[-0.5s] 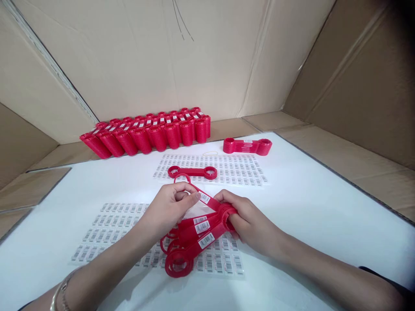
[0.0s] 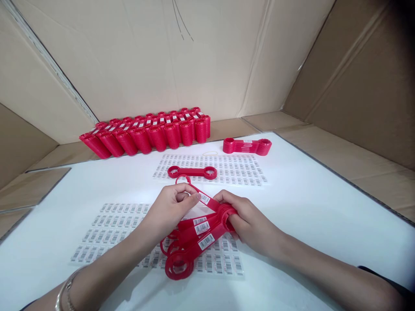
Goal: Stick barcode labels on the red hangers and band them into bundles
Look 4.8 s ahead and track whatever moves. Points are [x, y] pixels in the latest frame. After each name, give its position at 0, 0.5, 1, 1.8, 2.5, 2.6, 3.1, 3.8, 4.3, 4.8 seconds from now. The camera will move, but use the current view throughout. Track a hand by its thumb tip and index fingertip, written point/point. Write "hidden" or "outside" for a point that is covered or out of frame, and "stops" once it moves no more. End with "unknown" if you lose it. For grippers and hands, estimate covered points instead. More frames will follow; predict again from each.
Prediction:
bunch of red plastic hangers: [202, 230] [202, 231] [202, 231] [210, 210] [212, 216] [212, 217] [216, 223] [191, 183] [189, 186] [191, 177]
left hand: [203, 193]/[199, 202] [203, 195]/[198, 206] [205, 195]/[193, 178] [201, 197]/[201, 194] [201, 211]/[193, 228] [201, 211]/[192, 228] [199, 244]/[194, 251] [173, 198]/[185, 183] [168, 187]/[175, 182] [175, 194]/[176, 172]
right hand: [228, 217]/[215, 215] [229, 218]/[214, 215] [230, 218]/[213, 215] [237, 197]/[219, 190] [229, 197]/[226, 203] [228, 197]/[226, 203] [228, 198]/[226, 204] [218, 176]/[207, 171] [214, 180]/[202, 174] [217, 175]/[208, 166]

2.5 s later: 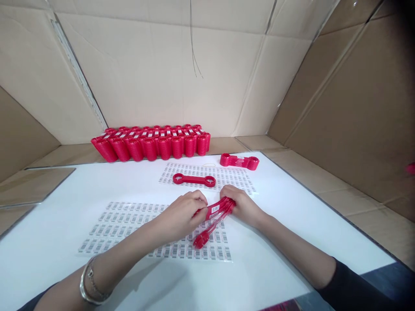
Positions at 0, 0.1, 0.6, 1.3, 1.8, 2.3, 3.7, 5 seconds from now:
bunch of red plastic hangers: [214, 216] [214, 217] [219, 225] [202, 200] [196, 208] [196, 195] [186, 188] [191, 203]
left hand: [207, 209]/[200, 223] [208, 209]/[200, 223] [206, 235]/[202, 242] [184, 197]/[193, 186] [178, 189]/[182, 186] [184, 196]/[183, 177] [174, 195]/[176, 185] [184, 188]/[181, 195]
right hand: [227, 201]/[225, 206] [226, 201]/[225, 206] [226, 202]/[225, 207] [219, 183]/[211, 178] [214, 187]/[205, 181] [216, 183]/[209, 175] [200, 193]/[194, 185] [200, 193]/[200, 195]

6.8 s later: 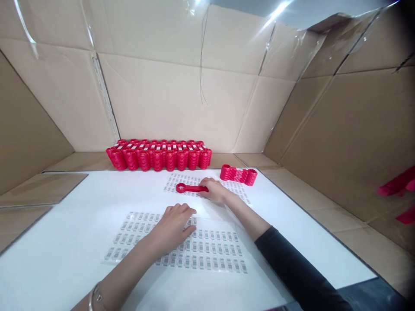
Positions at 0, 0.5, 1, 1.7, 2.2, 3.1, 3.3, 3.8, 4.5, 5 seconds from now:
bunch of red plastic hangers: [192, 188] [185, 198] [197, 197] [196, 201] [197, 201] [195, 203] [195, 204] [192, 209] [196, 203] [199, 203]
left hand: [193, 226]/[198, 217] [176, 186]/[173, 186] [174, 183]/[171, 183] [187, 219]/[185, 222] [194, 205]/[191, 211] [195, 202]/[191, 207] [193, 205]/[190, 210] [190, 199]/[181, 190] [176, 190]/[173, 189] [191, 204]/[179, 216]
right hand: [199, 192]/[199, 188] [193, 202]/[191, 201] [213, 211]/[208, 214] [211, 217]/[208, 219] [212, 216]/[209, 219] [209, 220]/[205, 224] [208, 221]/[205, 225] [207, 224]/[203, 228] [211, 218]/[207, 220] [214, 212]/[208, 213]

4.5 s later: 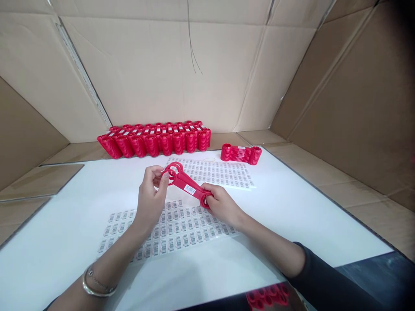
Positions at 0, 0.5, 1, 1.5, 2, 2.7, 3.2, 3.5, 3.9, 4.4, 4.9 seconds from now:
bunch of red plastic hangers: [189, 186] [194, 186] [190, 193] [190, 191] [190, 196] [191, 197] [191, 197] [191, 197] [192, 200] [188, 199] [188, 195]
barcode label sheet: [170, 229] [170, 229] [170, 229] [170, 229] [170, 241] [170, 234] stops
left hand: [167, 174]/[165, 173] [185, 188]/[173, 201] [171, 173]/[166, 168] [164, 175]/[170, 181] [181, 205]/[180, 211] [187, 188]/[184, 195] [187, 187]/[185, 193] [187, 186]/[185, 194] [189, 191]/[183, 193] [173, 177]/[169, 174] [165, 185]/[168, 181]
right hand: [209, 200]/[204, 202] [212, 194]/[205, 195] [208, 201]/[204, 204] [209, 204]/[203, 204] [211, 207]/[204, 207] [209, 207]/[200, 206] [207, 206]/[200, 206] [207, 207]/[201, 207] [207, 208]/[200, 208] [206, 208]/[198, 209] [210, 204]/[198, 203]

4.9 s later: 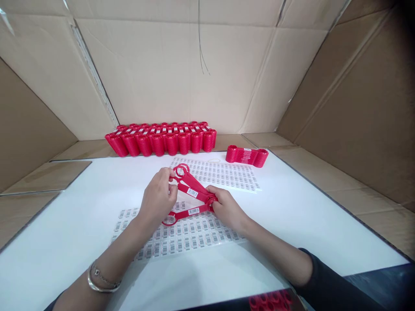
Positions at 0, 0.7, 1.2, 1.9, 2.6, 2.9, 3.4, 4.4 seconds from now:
bunch of red plastic hangers: [193, 194] [194, 205] [194, 204] [194, 205] [194, 206] [195, 207] [193, 203] [192, 209]
barcode label sheet: [178, 232] [175, 241] [177, 234] [177, 234] [177, 234] [177, 234] [177, 234] [177, 238]
left hand: [171, 184]/[174, 180] [181, 205]/[180, 211] [186, 198]/[182, 205] [192, 186]/[190, 191] [191, 188]/[189, 194] [197, 191]/[184, 180] [180, 176]/[173, 173] [175, 204]/[175, 210]

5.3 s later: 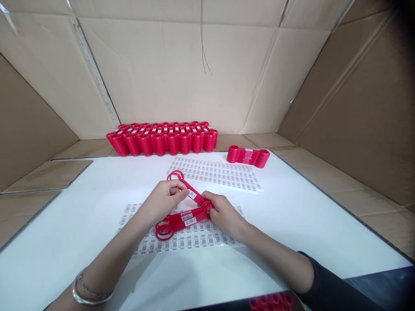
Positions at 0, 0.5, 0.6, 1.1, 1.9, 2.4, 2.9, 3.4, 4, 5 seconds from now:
bunch of red plastic hangers: [191, 212] [190, 212] [190, 212] [190, 212] [187, 214] [188, 214] [187, 214] [186, 217] [189, 217] [200, 183]
left hand: [191, 190]/[188, 197] [190, 191]/[188, 196] [190, 190]/[188, 197] [185, 181]/[173, 169] [173, 202]/[173, 205] [170, 205]/[173, 209] [188, 194]/[182, 201] [189, 192]/[186, 199] [197, 197]/[185, 189] [191, 188]/[189, 172]
right hand: [213, 212]/[203, 211] [212, 212]/[203, 211] [213, 212]/[203, 210] [209, 212]/[203, 212] [210, 214]/[198, 212] [211, 213]/[200, 212] [213, 213]/[200, 211] [212, 215]/[202, 214] [212, 214]/[198, 212] [219, 185]/[210, 180]

